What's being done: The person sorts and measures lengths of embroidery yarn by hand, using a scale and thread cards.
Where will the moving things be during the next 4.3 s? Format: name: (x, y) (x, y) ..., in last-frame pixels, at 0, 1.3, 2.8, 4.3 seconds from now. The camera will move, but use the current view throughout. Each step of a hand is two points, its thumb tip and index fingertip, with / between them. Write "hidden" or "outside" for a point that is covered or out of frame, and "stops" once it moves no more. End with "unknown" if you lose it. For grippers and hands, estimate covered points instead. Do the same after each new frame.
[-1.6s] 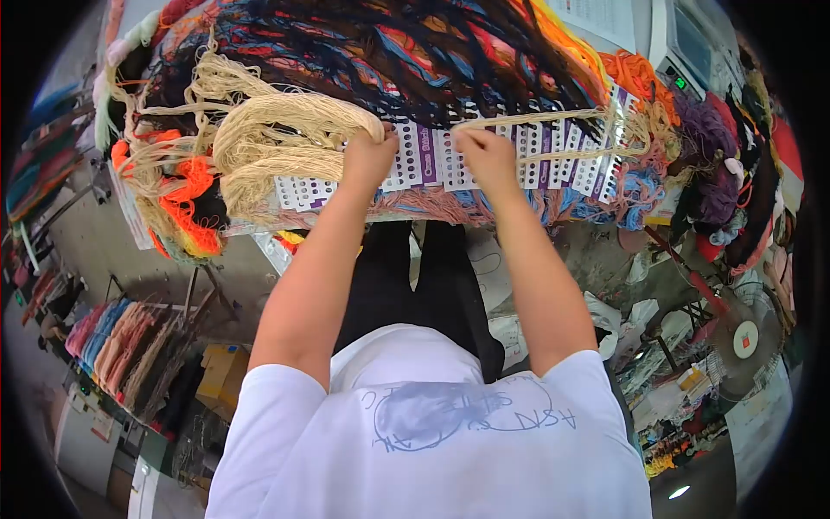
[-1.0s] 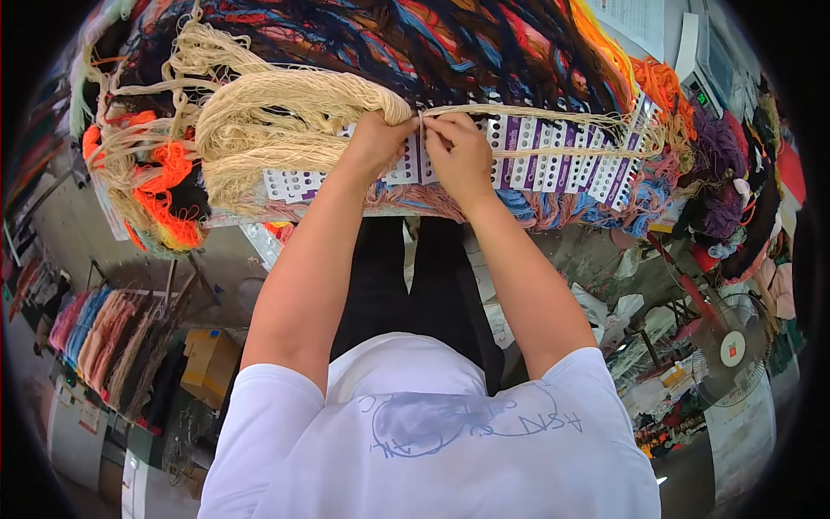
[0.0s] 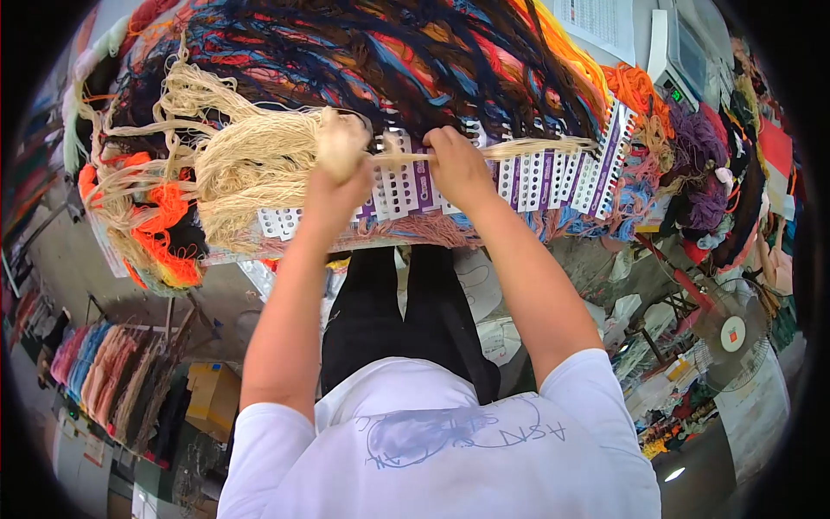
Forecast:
large beige yarn hank: (279, 149) hidden hidden (779, 293)

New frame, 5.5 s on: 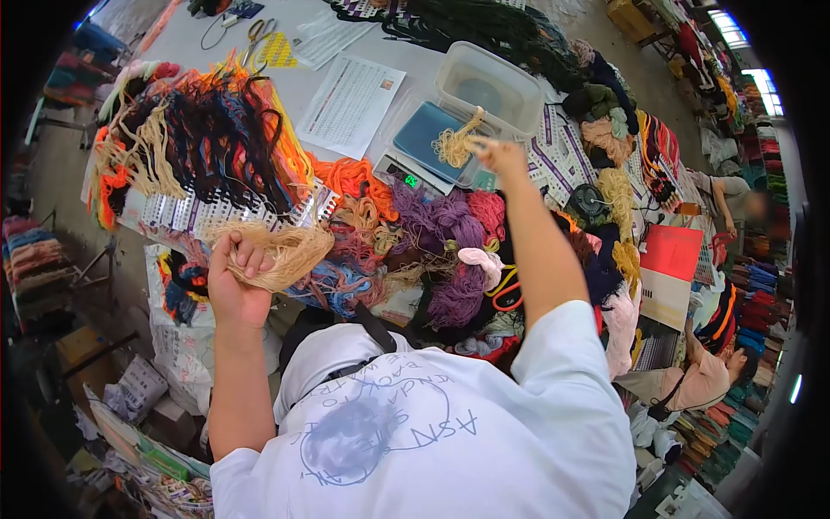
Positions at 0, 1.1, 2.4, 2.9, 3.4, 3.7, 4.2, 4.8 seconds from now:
large beige yarn hank: (283, 253) (301, 223) (285, 253) (281, 261) (264, 258) (243, 264) (249, 275) (266, 253)
small bunch of beige yarn strands: (456, 143) (440, 144) (458, 150) (447, 150) (335, 226) (316, 238) (353, 152) (555, 60)
left hand: (227, 234)/(234, 240) (249, 223)/(259, 227) (279, 244)/(290, 239) (273, 253)/(282, 250) (288, 249)/(309, 233) (277, 269)/(283, 240) (217, 261)/(222, 257) (198, 285)/(197, 285)
right hand: (488, 147)/(485, 150) (444, 151)/(447, 150) (480, 173)/(477, 180) (480, 162)/(475, 165) (314, 265)/(315, 264) (296, 274)/(298, 273) (433, 94)/(409, 89) (732, 78)/(719, 81)

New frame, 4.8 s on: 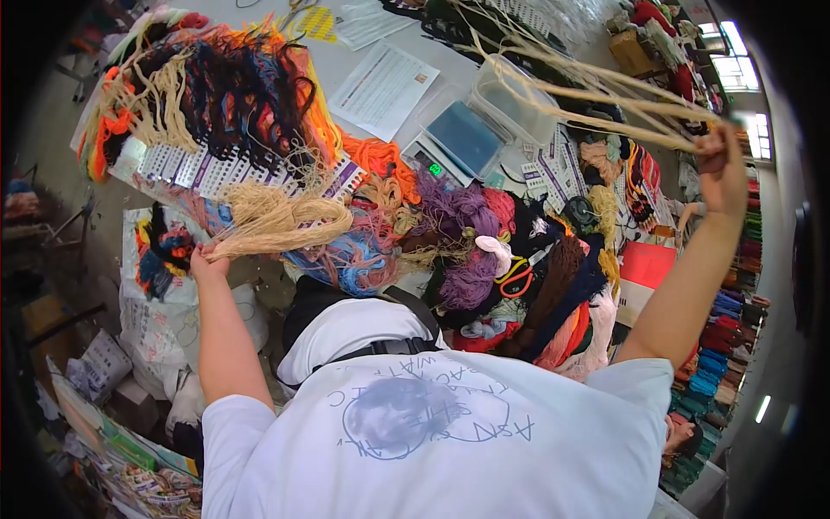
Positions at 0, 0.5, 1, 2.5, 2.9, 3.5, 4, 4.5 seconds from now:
large beige yarn hank: (279, 221) (317, 121) (391, 127) (320, 166) (323, 165) (370, 162) (374, 167) (374, 168)
small bunch of beige yarn strands: (603, 93) (579, 110) (565, 112) (642, 122) (505, 121) (474, 138) stops
left hand: (198, 246)/(198, 245) (392, 129)/(390, 60) (453, 136)/(455, 122) (235, 180)/(242, 174) (253, 188)/(257, 184) (317, 169)/(325, 169) (324, 182)/(331, 182) (322, 189)/(330, 187)
right hand: (724, 129)/(715, 131) (630, 101)/(609, 100) (676, 135)/(659, 139) (738, 135)/(723, 125) (564, 110)/(558, 112) (496, 193)/(496, 189) (484, 185)/(485, 174) (494, 183)/(490, 182)

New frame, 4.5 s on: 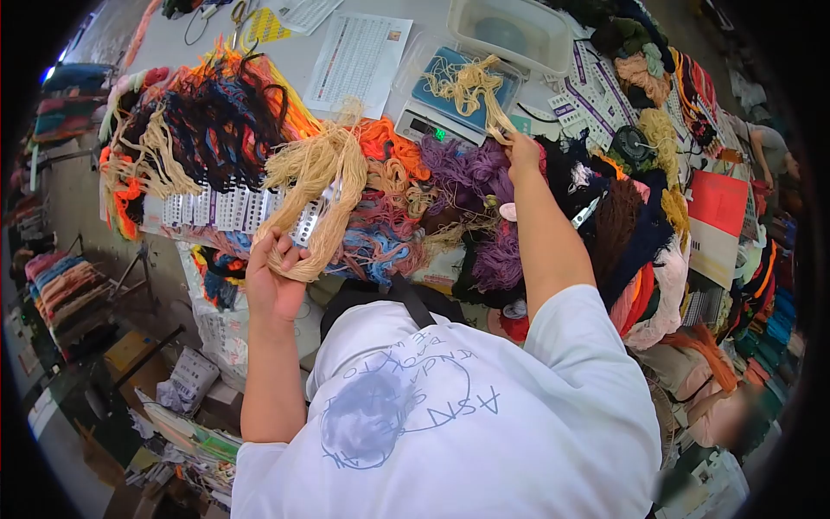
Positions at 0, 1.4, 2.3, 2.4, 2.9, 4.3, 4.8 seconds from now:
large beige yarn hank: (320, 188) (252, 333) (246, 323) (257, 311) (264, 324) (228, 307) (229, 292)
small bunch of beige yarn strands: (469, 86) (316, 304) (320, 270) (332, 291) (323, 263) (304, 275) (314, 248)
left hand: (270, 235)/(277, 229) (291, 361)/(291, 296) (271, 360)/(299, 282) (283, 342)/(319, 297) (243, 294)/(271, 258) (282, 337)/(269, 256) (269, 320)/(271, 257)
right hand: (512, 133)/(509, 133) (320, 352)/(322, 348) (341, 310)/(335, 312) (339, 334)/(334, 330) (335, 283)/(343, 275) (303, 322)/(303, 315) (316, 287)/(314, 285)

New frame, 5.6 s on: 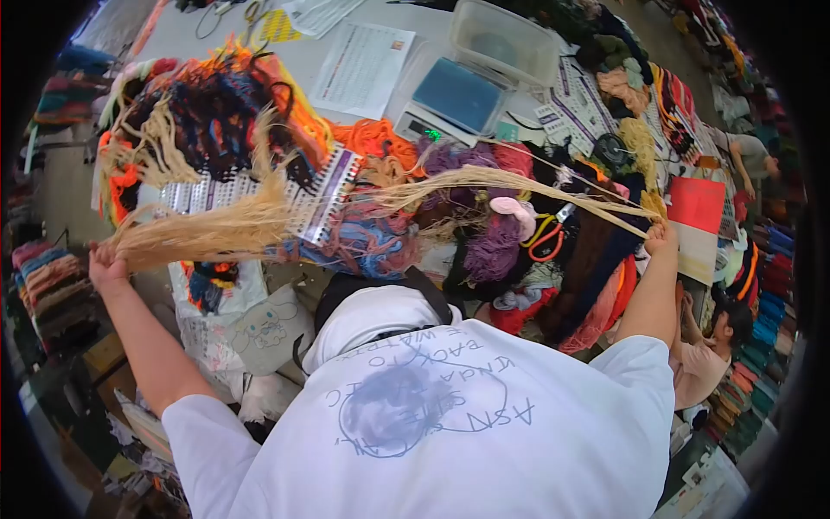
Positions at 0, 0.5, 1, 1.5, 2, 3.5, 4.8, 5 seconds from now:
large beige yarn hank: (207, 231) (259, 196) (239, 202) (270, 187) (308, 177) (290, 197) (245, 302) (246, 303)
small bunch of beige yarn strands: (519, 184) (631, 141) (585, 30) (473, 112) (471, 109) (461, 108) (299, 275) (297, 275)
left hand: (92, 245)/(95, 236) (200, 169)/(216, 147) (247, 192)/(262, 180) (292, 184)/(314, 189) (333, 182)/(350, 189) (361, 196)/(379, 190) (299, 313)/(294, 263) (298, 316)/(292, 264)
right hand: (660, 212)/(658, 214) (752, 142)/(739, 130) unknown

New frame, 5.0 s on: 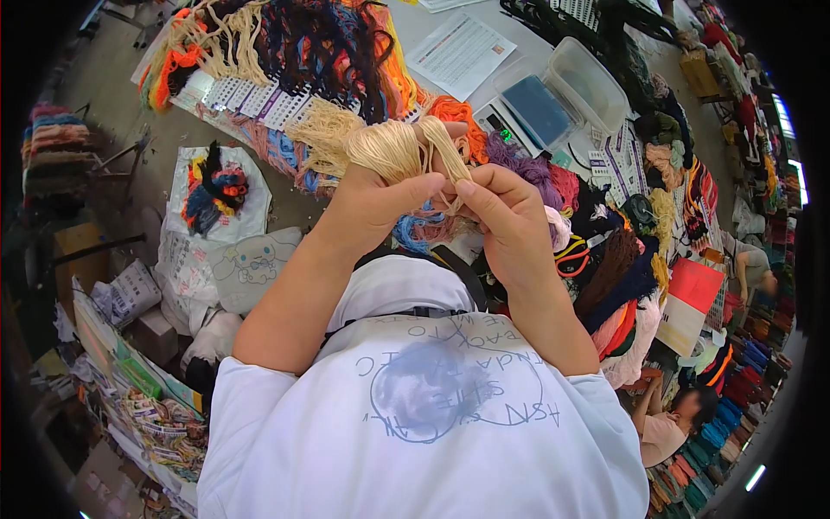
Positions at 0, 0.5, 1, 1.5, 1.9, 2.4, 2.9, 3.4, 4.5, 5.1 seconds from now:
large beige yarn hank: (379, 148) (372, 134) (359, 149) (379, 136) (381, 124) (387, 116) (389, 113) (372, 120) (343, 61) (390, 95)
small bunch of beige yarn strands: (445, 149) (452, 137) (463, 103) hidden hidden hidden (451, 135) (498, 132) (693, 182) (604, 86)
left hand: (444, 179)/(456, 132) (418, 166)/(444, 134) (362, 112)/(396, 83) (382, 95)/(441, 79) (415, 130)/(450, 108) (420, 132)/(453, 108) (425, 150)/(451, 107) (379, 131)/(389, 129) (294, 7)/outside (347, 101)/(366, 104)
right hand: (468, 183)/(454, 187) (478, 165)/(468, 172) (504, 95)/(487, 101) (426, 158)/(430, 141) (434, 155)/(434, 154) (438, 159)/(441, 162) (461, 145)/(456, 145) (578, 129)/(566, 138) (775, 203)/(767, 189) (685, 78)/(676, 76)

